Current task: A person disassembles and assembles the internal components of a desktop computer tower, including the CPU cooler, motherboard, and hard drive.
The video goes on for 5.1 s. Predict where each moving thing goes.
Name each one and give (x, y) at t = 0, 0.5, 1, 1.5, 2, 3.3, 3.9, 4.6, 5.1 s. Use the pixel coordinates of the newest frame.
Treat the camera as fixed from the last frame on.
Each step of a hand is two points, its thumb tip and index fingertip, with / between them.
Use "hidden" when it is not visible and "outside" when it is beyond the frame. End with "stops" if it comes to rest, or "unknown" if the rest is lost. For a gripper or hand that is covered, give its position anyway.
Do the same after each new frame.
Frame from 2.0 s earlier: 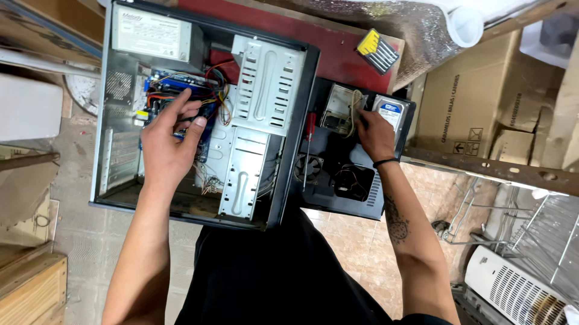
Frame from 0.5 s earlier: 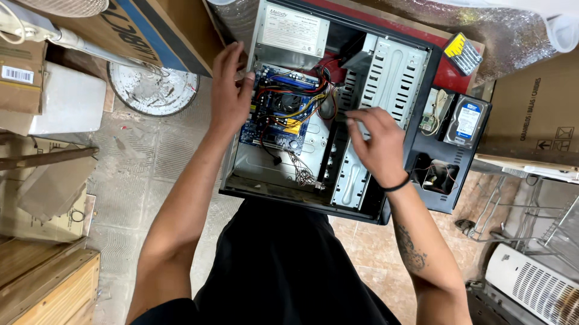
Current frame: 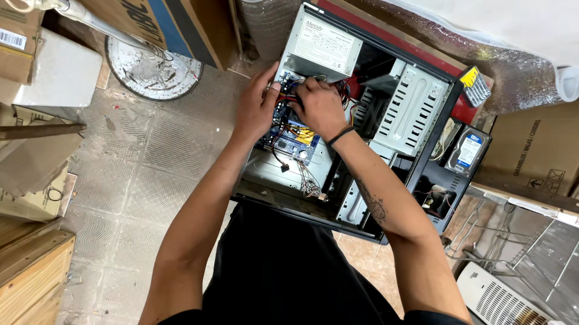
bundle of multicoloured power cables: (338, 92) (333, 95) (335, 100) (337, 98) (327, 109) (343, 103) stops
right hand: (292, 102)/(294, 92) (280, 102)/(289, 100) (281, 101)/(285, 103) (280, 94)/(286, 99) (321, 113)/(320, 108) (275, 127)/(279, 124) (271, 121)/(282, 129) stops

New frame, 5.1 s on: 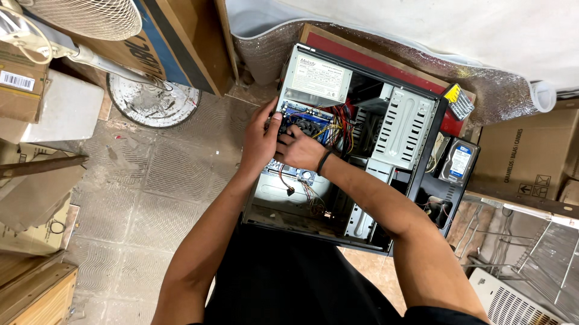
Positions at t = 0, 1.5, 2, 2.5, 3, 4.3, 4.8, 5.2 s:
bundle of multicoloured power cables: (341, 126) (345, 138) (333, 153) (345, 110) stops
right hand: (275, 151)/(283, 155) (330, 191)/(333, 186) (329, 117)/(328, 117) (321, 114)/(317, 111) stops

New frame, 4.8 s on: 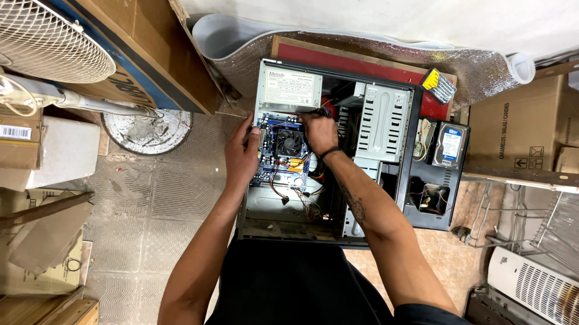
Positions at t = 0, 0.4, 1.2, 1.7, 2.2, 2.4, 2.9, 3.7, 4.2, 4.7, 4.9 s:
bundle of multicoloured power cables: (326, 112) (326, 112) (326, 112) (326, 112) (326, 112) (326, 112) (325, 117) (329, 127) stops
right hand: (303, 120)/(301, 120) (303, 119)/(301, 119) (303, 119)/(300, 116) (306, 118)/(304, 115) (304, 119)/(303, 118) (306, 118)/(305, 116) (317, 133)/(314, 125) (266, 154)/(275, 125) (277, 153)/(280, 125) (287, 157)/(282, 125) (290, 156)/(281, 123)

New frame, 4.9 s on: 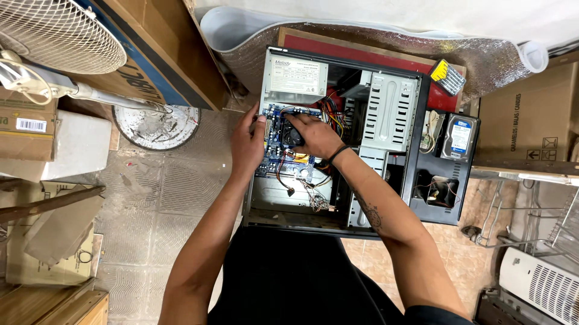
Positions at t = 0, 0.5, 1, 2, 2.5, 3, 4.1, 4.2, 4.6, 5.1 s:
black CPU cooler fan with heatsink: (293, 133) (293, 135) (294, 135) (300, 133) (299, 132) (302, 136) (409, 170) (422, 164) (486, 147) (505, 152)
left hand: (263, 116)/(259, 101) (276, 127)/(282, 114) (276, 124)/(271, 114) (276, 118)/(275, 124) (275, 123)/(275, 127) (282, 124)/(281, 130) (400, 154)/(412, 115) (419, 155)/(429, 113) (465, 141)/(469, 110) (481, 145)/(497, 123)
right hand: (295, 148)/(286, 115) (305, 146)/(285, 118) (307, 141)/(300, 110) (305, 144)/(299, 113) (308, 137)/(302, 117) (301, 154)/(303, 121) (417, 147)/(427, 117) (417, 151)/(418, 133) (468, 175)/(463, 170) (490, 161)/(504, 159)

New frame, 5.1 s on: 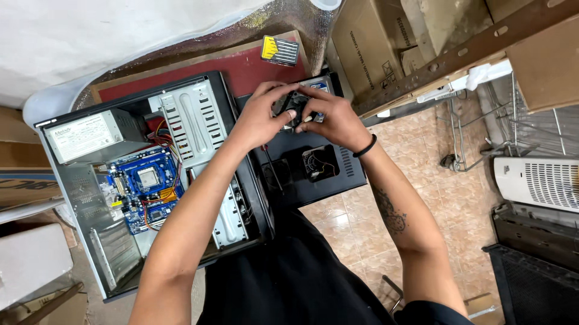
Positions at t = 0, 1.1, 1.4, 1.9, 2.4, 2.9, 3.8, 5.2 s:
black CPU cooler fan with heatsink: (297, 108) (270, 107) (273, 105) stops
bundle of multicoloured power cables: (168, 149) (168, 149) (168, 149) (168, 149) (155, 158) (175, 149) stops
left hand: (293, 107)/(295, 79) (159, 173)/(146, 160) (152, 175)/(137, 161) (66, 180)/(54, 173) (83, 173)/(87, 166) (81, 176)/(84, 170) (73, 175)/(78, 168) (76, 174)/(79, 167)
right hand: (295, 122)/(302, 115) (273, 113)/(272, 104) (274, 113)/(268, 91) (236, 94)/(229, 87) (158, 166)/(153, 163) (168, 184)/(156, 168) (164, 178)/(155, 163) (154, 190)/(147, 174)

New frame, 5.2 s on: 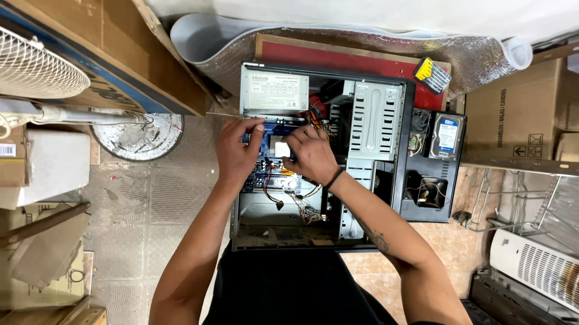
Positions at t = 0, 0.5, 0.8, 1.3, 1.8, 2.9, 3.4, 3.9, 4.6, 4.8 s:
square silver CPU chip: (281, 148) (371, 150) (439, 150) (444, 144) (434, 132) (443, 126) stops
left hand: (260, 125)/(265, 119) (257, 127)/(260, 121) (247, 126)/(248, 120) (231, 130)/(233, 119) (216, 128)/(216, 122) (242, 122)/(241, 113) (244, 123)/(241, 112) stops
right hand: (284, 159)/(286, 142) (370, 155)/(377, 139) (435, 157)/(446, 142) (442, 150)/(447, 136) (433, 139)/(435, 125) (357, 137)/(350, 133) (310, 131)/(300, 122) (315, 132)/(305, 124) (271, 136)/(258, 126) (268, 137)/(257, 125)

